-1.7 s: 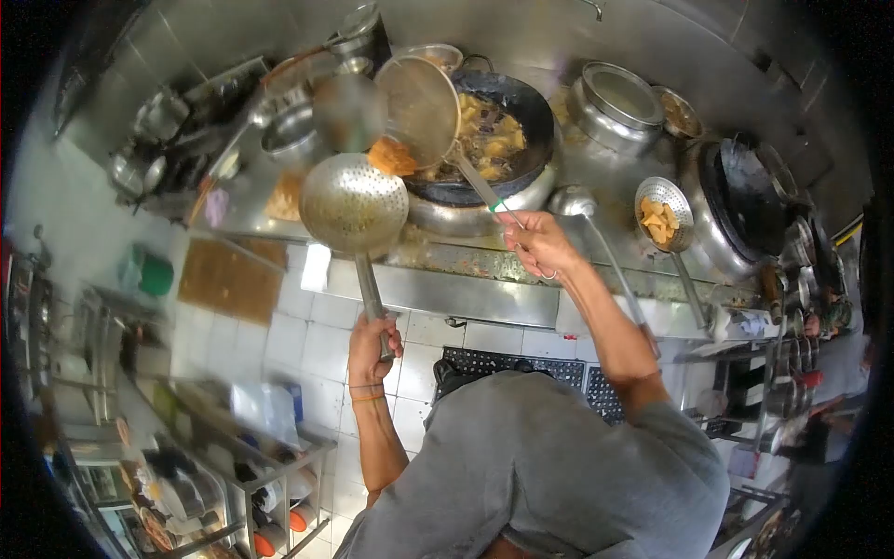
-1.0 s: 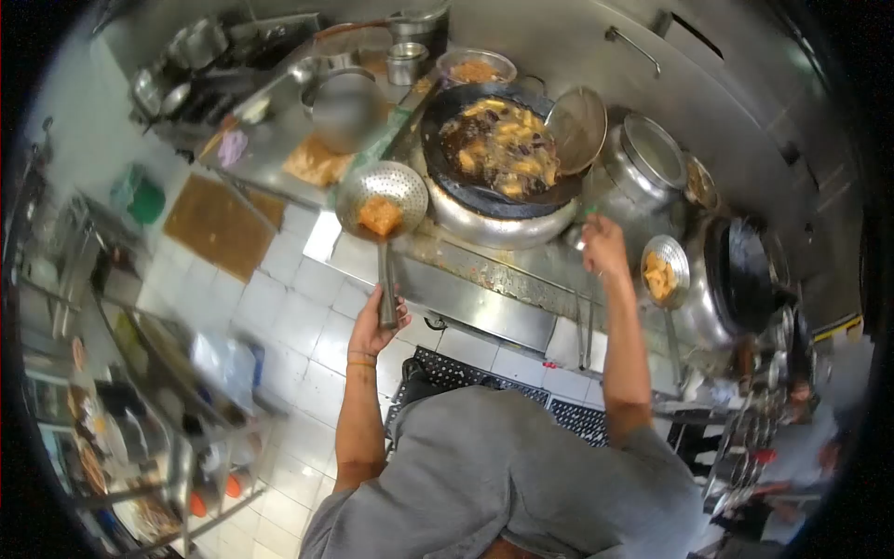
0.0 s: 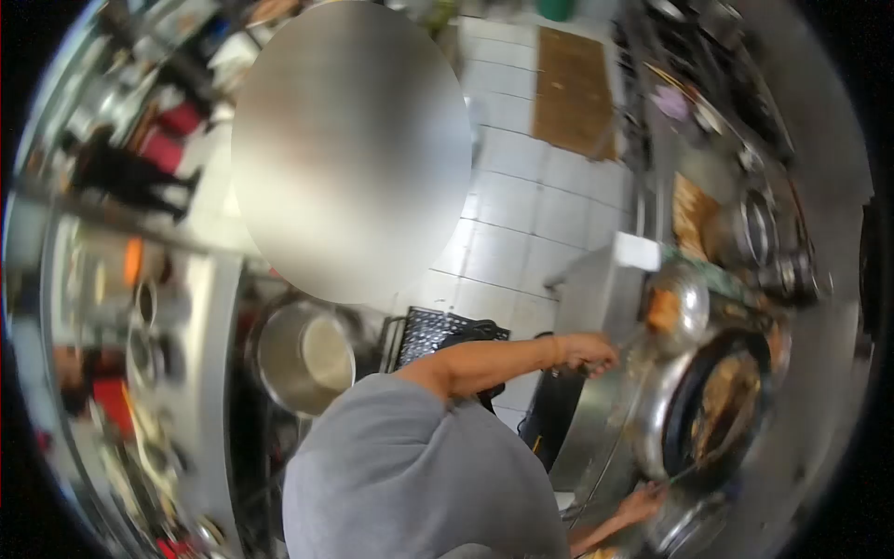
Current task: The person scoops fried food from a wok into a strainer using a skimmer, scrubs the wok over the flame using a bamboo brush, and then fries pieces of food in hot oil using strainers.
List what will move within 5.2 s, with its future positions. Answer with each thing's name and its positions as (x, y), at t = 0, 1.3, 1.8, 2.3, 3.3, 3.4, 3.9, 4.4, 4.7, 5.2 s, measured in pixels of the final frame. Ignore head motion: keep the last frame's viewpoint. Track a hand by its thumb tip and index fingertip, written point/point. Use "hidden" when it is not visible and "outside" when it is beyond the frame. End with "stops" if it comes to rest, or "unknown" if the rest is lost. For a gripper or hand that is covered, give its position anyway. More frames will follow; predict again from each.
large perforated steel strainer ladle: (676, 306) (102, 395) hidden hidden (670, 306) stops
wire mesh skimmer with green-banded handle: (731, 426) hidden hidden hidden (725, 465) (727, 448) (765, 390) (762, 464) (736, 440) (745, 426)
golden fried food chunk: (662, 310) (127, 365) (137, 381) hidden hidden hidden hidden hidden hidden hidden
left hand: (613, 365)/(611, 365) (185, 414)/(186, 414) unknown
right hand: (652, 488)/(668, 484) (637, 416)/(654, 406) unknown

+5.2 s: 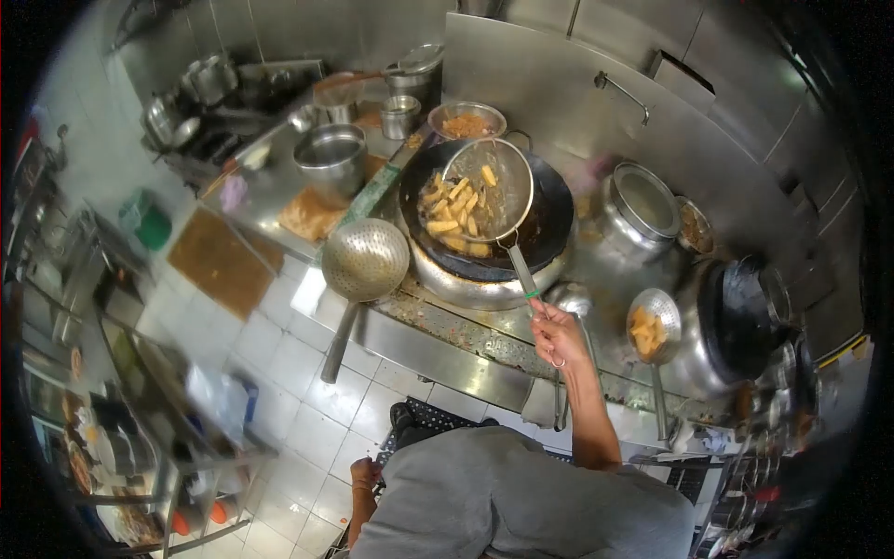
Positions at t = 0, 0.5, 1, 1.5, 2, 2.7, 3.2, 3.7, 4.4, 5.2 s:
wire mesh skimmer with green-banded handle: (487, 190) (513, 162) (498, 201) (498, 176) (551, 168) (495, 186) (535, 182) (726, 159) (661, 167) (536, 178)
left hand: (374, 462)/(374, 465) (367, 448)/(372, 451) (367, 458)/(370, 461) (374, 453)/(367, 454) (370, 456)/(368, 460) (357, 446)/(363, 451) (372, 460)/(365, 460) (397, 456)/(392, 455) (444, 426)/(442, 425) (508, 401)/(512, 399)
right hand: (536, 317)/(530, 302) (555, 301)/(555, 281) (541, 294)/(537, 287) (533, 312)/(530, 296) (569, 284)/(569, 267) (538, 303)/(531, 291) (558, 315)/(550, 299) (709, 242)/(709, 240) (658, 283)/(654, 274) (586, 306)/(582, 295)

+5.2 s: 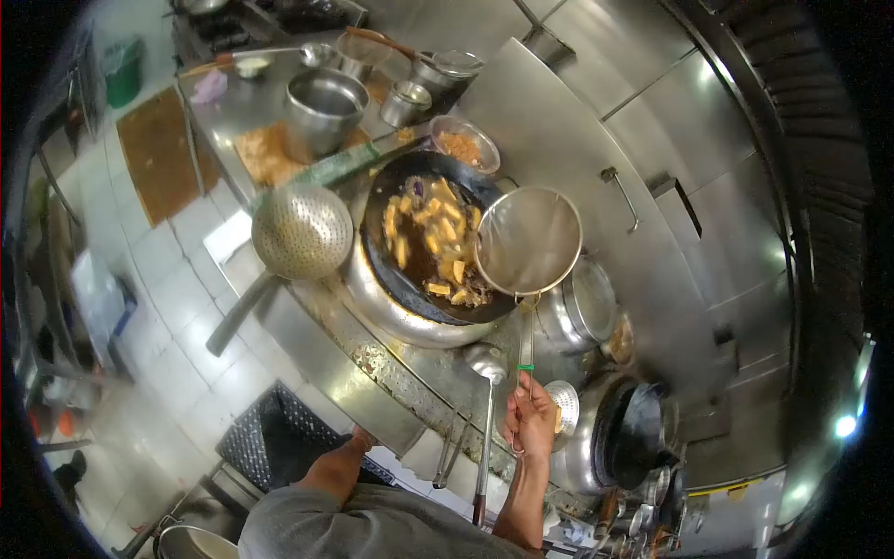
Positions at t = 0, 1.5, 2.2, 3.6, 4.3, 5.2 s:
large perforated steel strainer ladle: (302, 232) (302, 232) (302, 232) (308, 211) (302, 226) (305, 238)
wire mesh skimmer with green-banded handle: (528, 242) (485, 199) (499, 271) (427, 192) (543, 219) (484, 236)
batch of fried eggplant strips: (434, 238) (434, 238) (434, 238) (410, 183) (302, 231) (309, 245)
left hand: (383, 431)/(387, 429) (211, 375)/(223, 389) (190, 323)/(206, 330) (282, 337)/(279, 336) (278, 351)/(275, 354) (277, 354)/(272, 356)
right hand: (521, 387)/(518, 374) (466, 363)/(471, 343) (496, 397)/(494, 382) (469, 378)/(463, 352) (508, 362)/(516, 339) (479, 339)/(480, 325)

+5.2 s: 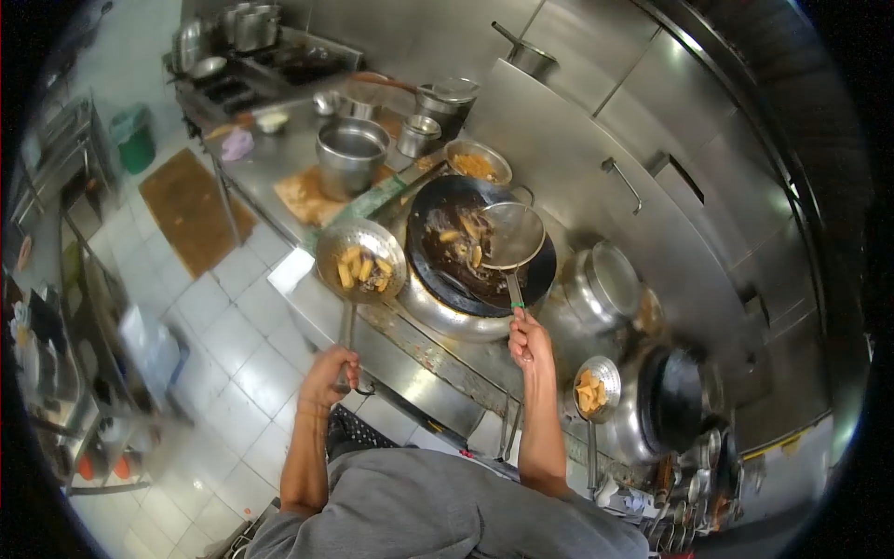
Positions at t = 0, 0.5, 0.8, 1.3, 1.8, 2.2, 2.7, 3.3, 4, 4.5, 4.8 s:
wire mesh skimmer with green-banded handle: (507, 236) (484, 238) (484, 220) (475, 187) (526, 259) (485, 252) (502, 214) (506, 235) (471, 202) (541, 238) (497, 252)
batch of fried eggplant strips: (465, 236) (463, 232) (462, 217) hidden hidden hidden hidden hidden hidden hidden hidden
left hand: (353, 355)/(349, 358) (356, 364)/(354, 361) (357, 359)/(354, 358) (354, 342)/(351, 345) (329, 336)/(341, 345) (299, 381)/(307, 390) (293, 383)/(298, 390) (274, 374)/(276, 379) (273, 467)/(276, 471) (273, 414)/(275, 417) (273, 423)/(271, 426)
right hand: (518, 320)/(516, 309) (512, 342)/(508, 328) (517, 350)/(513, 331) (504, 344)/(502, 323) (545, 353)/(541, 343) (517, 348)/(511, 338) (525, 330)/(518, 315) (516, 320)/(512, 311) (494, 305)/(491, 292) (547, 346)/(544, 336) (526, 350)/(520, 338)

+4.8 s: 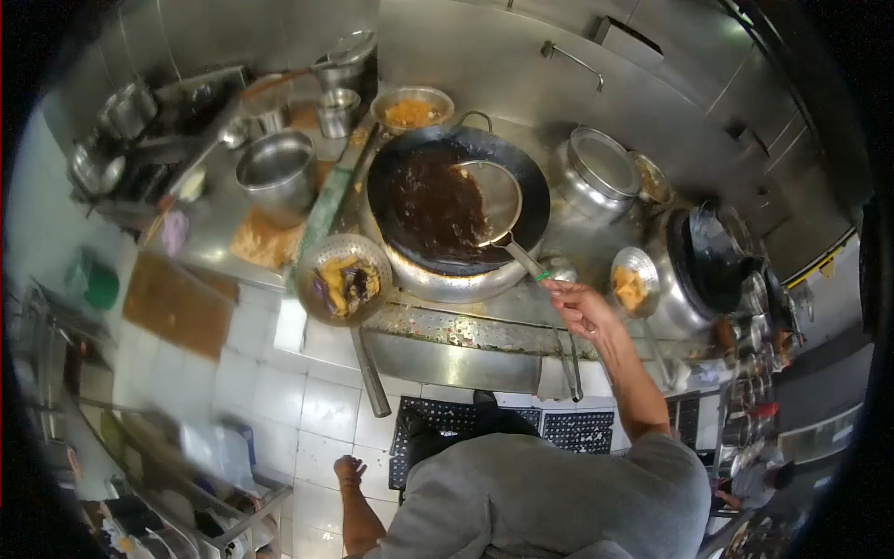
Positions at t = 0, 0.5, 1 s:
wire mesh skimmer with green-banded handle: (481, 204) (469, 190) (546, 144)
left hand: (356, 457)/(356, 460) (422, 491)/(415, 497) (422, 500)/(417, 506)
right hand: (557, 295)/(545, 283) (546, 293)/(529, 281) (578, 263)/(573, 248)

